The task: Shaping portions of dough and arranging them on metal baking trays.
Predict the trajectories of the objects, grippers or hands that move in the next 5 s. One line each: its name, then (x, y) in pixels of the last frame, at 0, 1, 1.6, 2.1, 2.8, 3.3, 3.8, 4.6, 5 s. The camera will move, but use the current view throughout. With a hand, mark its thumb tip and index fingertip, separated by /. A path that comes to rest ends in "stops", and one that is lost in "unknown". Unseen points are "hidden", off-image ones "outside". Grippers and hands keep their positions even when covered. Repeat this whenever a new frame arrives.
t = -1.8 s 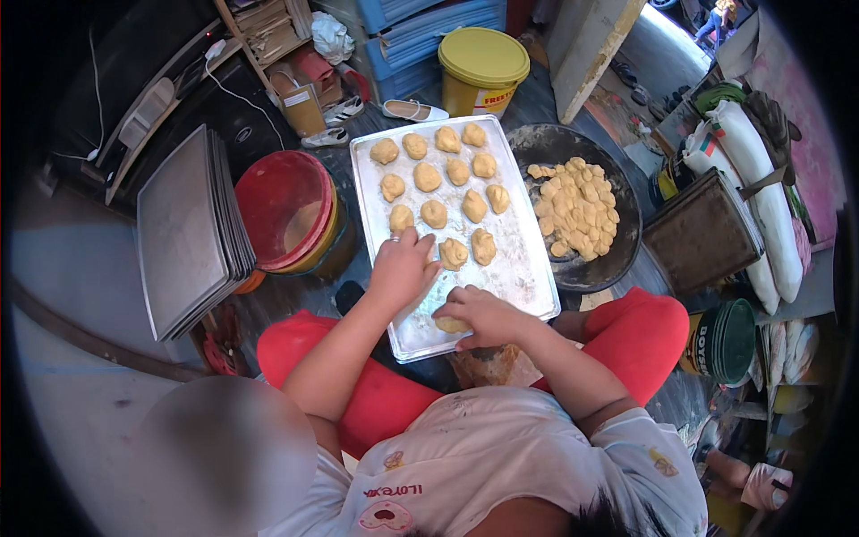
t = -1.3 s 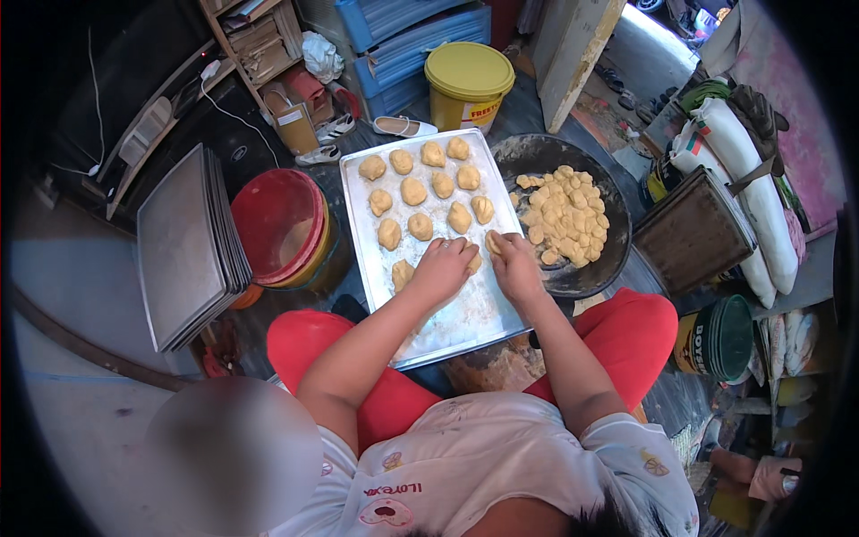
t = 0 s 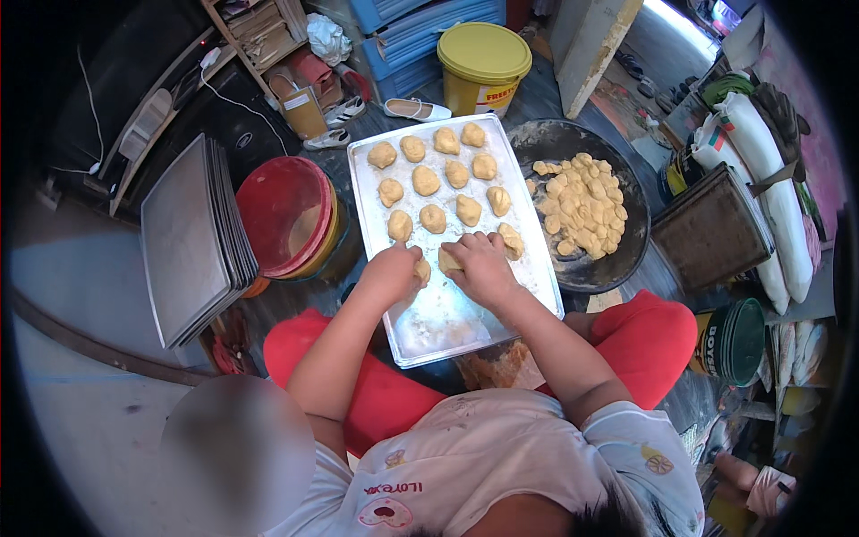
dough portion: (420, 270) (451, 260) stops
dough portion: (451, 260) hidden (481, 254) stops
left hand: (418, 287)/(417, 262) (524, 269)/(524, 239) (568, 297)/(569, 283) (578, 293)/(578, 279) (561, 302)/(564, 288) (560, 311)/(565, 296) (549, 314)/(552, 302) (445, 315)/(429, 299) (425, 314)/(410, 295)
right hand: (453, 277)/(446, 251) (562, 211)/(583, 202) (555, 257)/(570, 231) (542, 240)/(540, 230) (545, 275)/(541, 270) (544, 251)/(547, 222) (556, 271)/(554, 257) (455, 334)/(461, 313) (459, 312)/(455, 285)

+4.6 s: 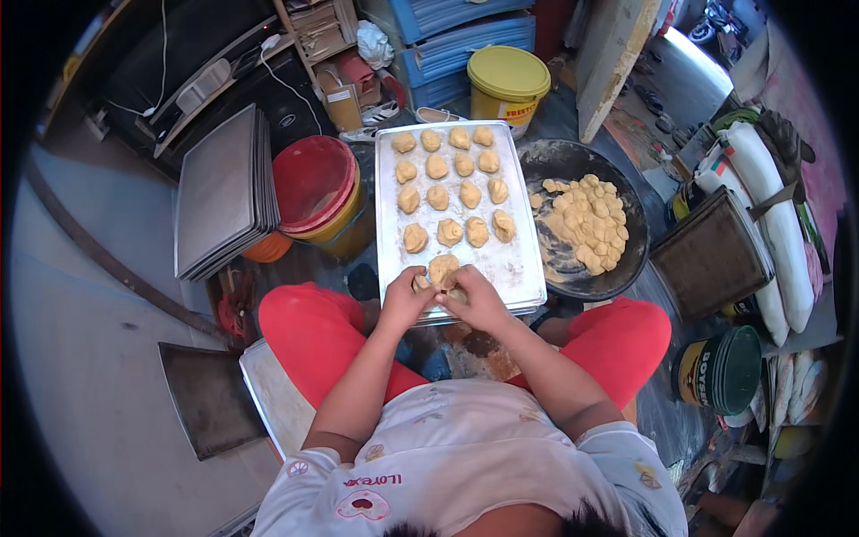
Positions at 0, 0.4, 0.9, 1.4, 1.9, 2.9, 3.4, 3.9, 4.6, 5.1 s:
dough portion: hidden (450, 276) (485, 272) (471, 277) (475, 277) (473, 271) (472, 271) (471, 271) (480, 269) (480, 269)
dough portion: (455, 295) (452, 312) (452, 312) (452, 312) (494, 290) (501, 270) (505, 260) stops
metal baking tray: (278, 392) (278, 392) (278, 392) (278, 392) (278, 392) (278, 392) (278, 392) (278, 392) (278, 392) (302, 399)
left hand: (437, 287)/(425, 274) (419, 285)/(408, 265) (429, 278)/(425, 259) (451, 288)/(444, 266) (471, 288)/(467, 272) (419, 286)/(418, 271) (444, 289)/(442, 274) (440, 285)/(437, 265) (297, 417)/(283, 422) (292, 430)/(278, 437)
right hand: (442, 303)/(451, 285) (449, 285)/(449, 259) (493, 270)/(494, 258) (478, 280)/(480, 268) (501, 295)/(494, 284) (482, 286)/(478, 261) (476, 293)/(465, 276) (460, 286)/(454, 267) (316, 379)/(296, 372) (308, 397)/(297, 387)

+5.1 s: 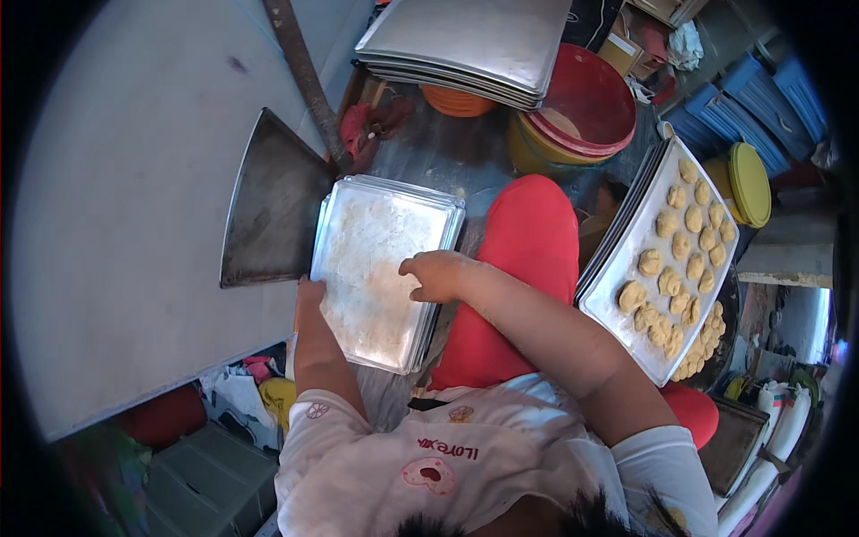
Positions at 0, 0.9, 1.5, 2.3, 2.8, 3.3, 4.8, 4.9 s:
metal baking tray: (381, 273) (386, 295) (282, 327) (681, 275) (690, 276) (686, 276) (683, 269) (682, 268)
left hand: (324, 279)/(302, 273) (302, 311)/(303, 310) (112, 436)/(103, 404) (608, 212)/(603, 200) (618, 216)/(616, 203) stops
right hand: (417, 296)/(405, 271) (413, 288)/(404, 268) (554, 278)/(565, 216) (676, 315)/(686, 311) (691, 321)/(701, 312) stops

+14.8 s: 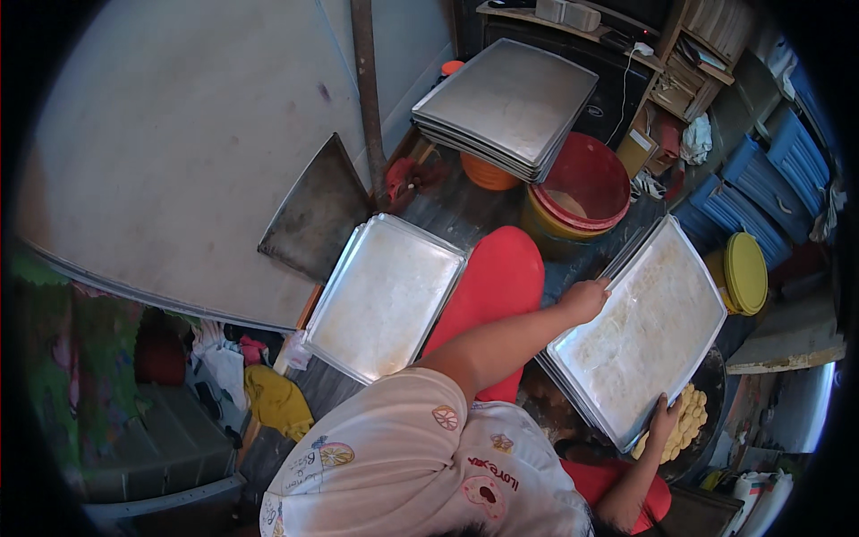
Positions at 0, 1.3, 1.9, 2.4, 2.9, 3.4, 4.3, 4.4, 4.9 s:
left hand: (608, 293)/(605, 285) (614, 336)/(625, 296) stops
right hand: (664, 396)/(677, 390) (660, 320)/(682, 312) unknown

